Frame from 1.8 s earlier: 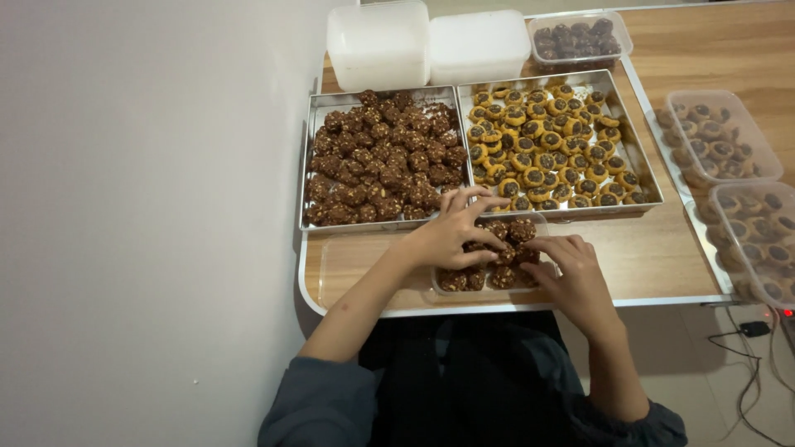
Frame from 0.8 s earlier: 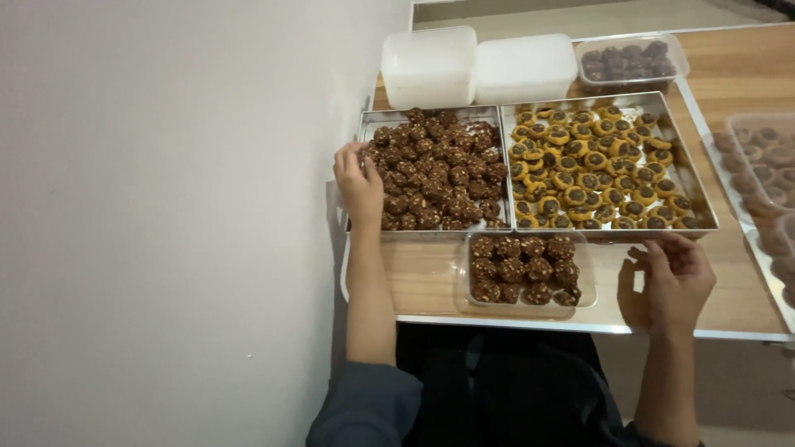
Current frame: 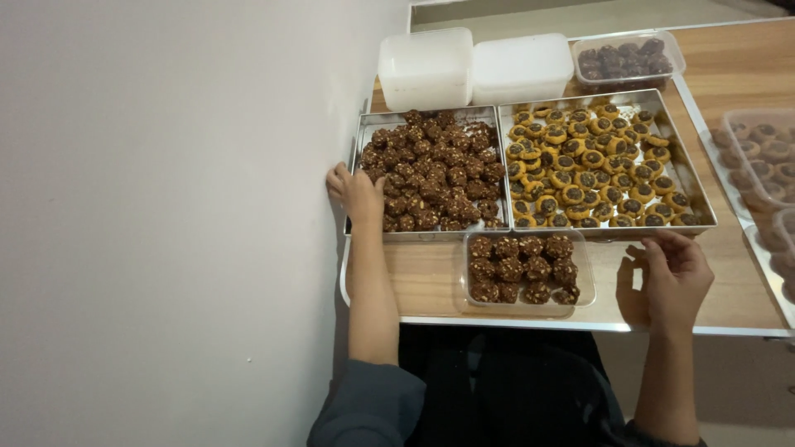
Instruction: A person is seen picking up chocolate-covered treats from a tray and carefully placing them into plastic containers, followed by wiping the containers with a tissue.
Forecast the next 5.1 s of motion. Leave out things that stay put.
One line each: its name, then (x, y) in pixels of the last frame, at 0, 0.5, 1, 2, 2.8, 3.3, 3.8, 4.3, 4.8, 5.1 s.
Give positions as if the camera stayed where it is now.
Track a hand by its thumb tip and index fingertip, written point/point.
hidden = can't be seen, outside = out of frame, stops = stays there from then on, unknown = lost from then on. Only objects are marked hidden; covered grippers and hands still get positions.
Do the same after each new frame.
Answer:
chocolate nut ball: (376, 178) (407, 156) (495, 247) (508, 299) stops
left hand: (384, 179)/(368, 184) (422, 165)/(400, 148) (512, 267)/(492, 227) (495, 302)/(473, 289) (490, 306)/(470, 288) (482, 284)/(497, 279) (489, 281)/(501, 292) (483, 278)/(498, 293) (452, 272)/(468, 265) (363, 218)/(375, 207)
right hand: (649, 241)/(655, 236) (653, 243)/(655, 237) (594, 276)/(597, 258) (519, 296)/(512, 286) (517, 304)/(515, 291) (545, 287)/(521, 281) (541, 298)/(517, 300) (544, 303)/(516, 301) (616, 274)/(594, 254) (674, 260)/(660, 247)

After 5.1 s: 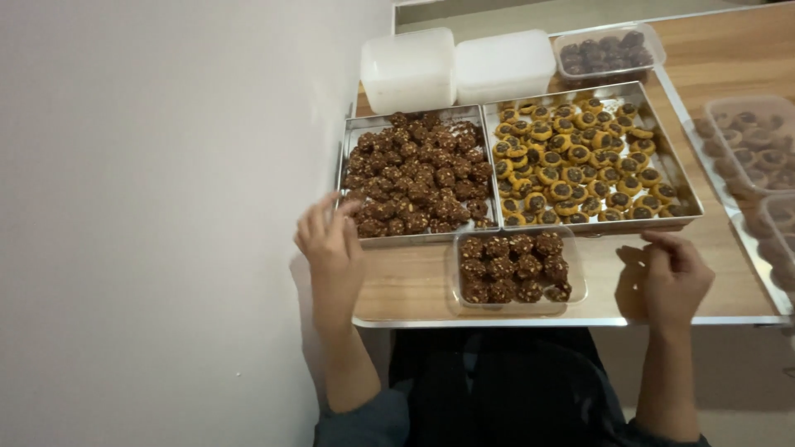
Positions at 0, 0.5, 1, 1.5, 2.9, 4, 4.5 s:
chocolate nut ball: hidden hidden hidden hidden (358, 143) (533, 293) (535, 294)
left hand: (348, 221)/(360, 209) (355, 137)/(357, 133) (354, 163)/(344, 159) (359, 171)/(349, 153) (366, 145)/(352, 135) (521, 301)/(528, 286) (542, 296)/(537, 284)

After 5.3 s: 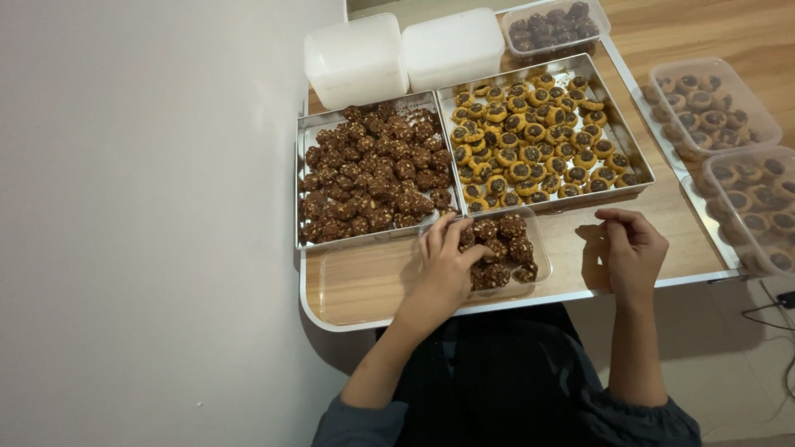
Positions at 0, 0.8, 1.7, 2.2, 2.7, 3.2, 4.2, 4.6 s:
chocolate nut ball: hidden hidden hidden hidden (441, 153) (445, 151) (524, 261) (524, 263)
left hand: (456, 267)/(490, 257) (496, 267)/(481, 268) (375, 238)/(382, 225) (365, 232)/(367, 226) (365, 240)/(370, 228) stops
right hand: (616, 221)/(600, 215) (615, 222)/(601, 216) (612, 217)/(597, 211) (530, 183)/(521, 178) (443, 166)/(445, 147) (450, 169)/(439, 146) (533, 273)/(516, 251) (531, 273)/(515, 256)

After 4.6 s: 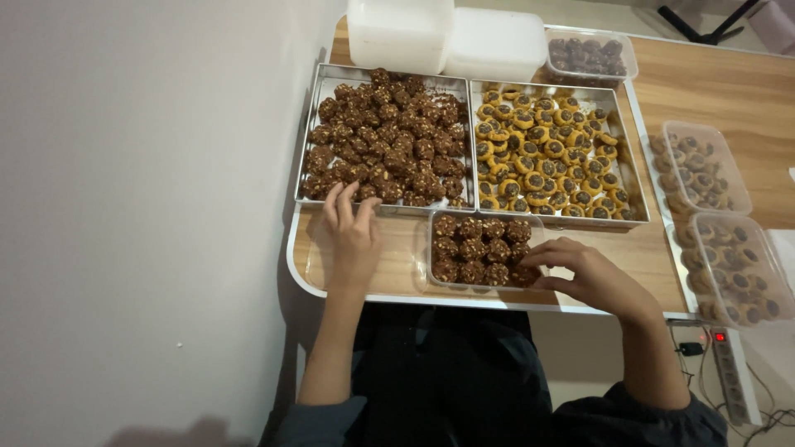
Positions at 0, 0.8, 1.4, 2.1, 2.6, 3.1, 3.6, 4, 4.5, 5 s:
clear plastic lid: (369, 255) (369, 255) (369, 255) (369, 255) (369, 255) (369, 255) (362, 258) (338, 248) (370, 233) (357, 238)
left hand: (375, 214)/(378, 203) (372, 211)/(380, 197) (478, 297)/(475, 266) (476, 290)/(476, 269) (325, 265)/(313, 245) (302, 278)/(303, 262) (302, 278)/(301, 258) (276, 288)/(266, 263) (320, 285)/(306, 273) (312, 286)/(300, 277)
right hand: (535, 285)/(520, 265) (568, 266)/(544, 256) (493, 304)/(501, 274) (495, 286)/(497, 271) (566, 294)/(567, 281) (547, 267)/(545, 258) (552, 272)/(548, 262) (559, 274)/(562, 261) (539, 278)/(546, 254) outside

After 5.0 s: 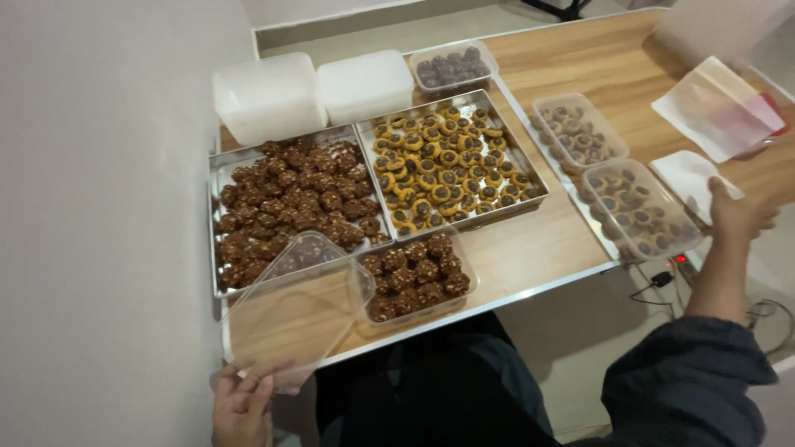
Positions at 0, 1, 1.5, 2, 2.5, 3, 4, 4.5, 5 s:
clear plastic lid: (298, 310) (475, 289) (388, 286) (383, 275) (387, 275) (369, 272) (378, 293) (352, 304) (373, 284)
white tissue: (696, 184) (755, 195) (510, 231) (349, 322) (322, 353) (313, 343) (343, 307) (351, 331) (375, 257)
left hand: (267, 376)/(253, 370) (449, 333)/(431, 322) (388, 347)/(375, 345) (374, 360)/(350, 321) (374, 362)/(341, 318) (364, 354)/(336, 318) (367, 361)/(327, 323) (354, 367)/(306, 346) (380, 342)/(357, 306)
right hand: (713, 179)/(775, 204) (750, 216)/(771, 196) (522, 251)/(531, 220) (378, 375)/(340, 343) (350, 401)/(315, 376) (342, 375)/(303, 364) (364, 344)/(332, 325) (371, 363)/(338, 347) (385, 298)/(350, 271)

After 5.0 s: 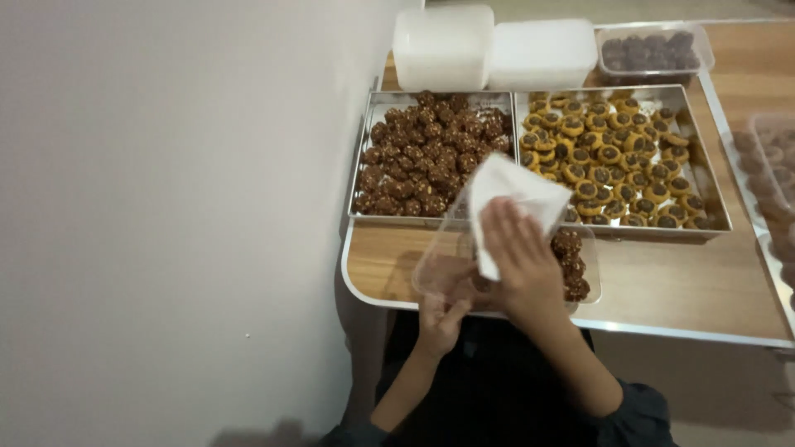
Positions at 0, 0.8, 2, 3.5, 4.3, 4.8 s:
clear plastic lid: (482, 241) (486, 228) (459, 295) (403, 255) (434, 266) (470, 268)
white tissue: (513, 209) (476, 247) (489, 265) (437, 313) (506, 250) (490, 242)
left hand: (472, 295)/(463, 254) (463, 292)/(426, 253) (461, 353)/(480, 262) (394, 291)/(368, 261) (445, 301)/(406, 272) (466, 318)/(446, 270)
right hand: (497, 254)/(477, 216) (468, 289)/(448, 256) (491, 342)/(488, 269) (455, 358)/(429, 333) (484, 318)/(481, 272) (462, 315)/(456, 263)

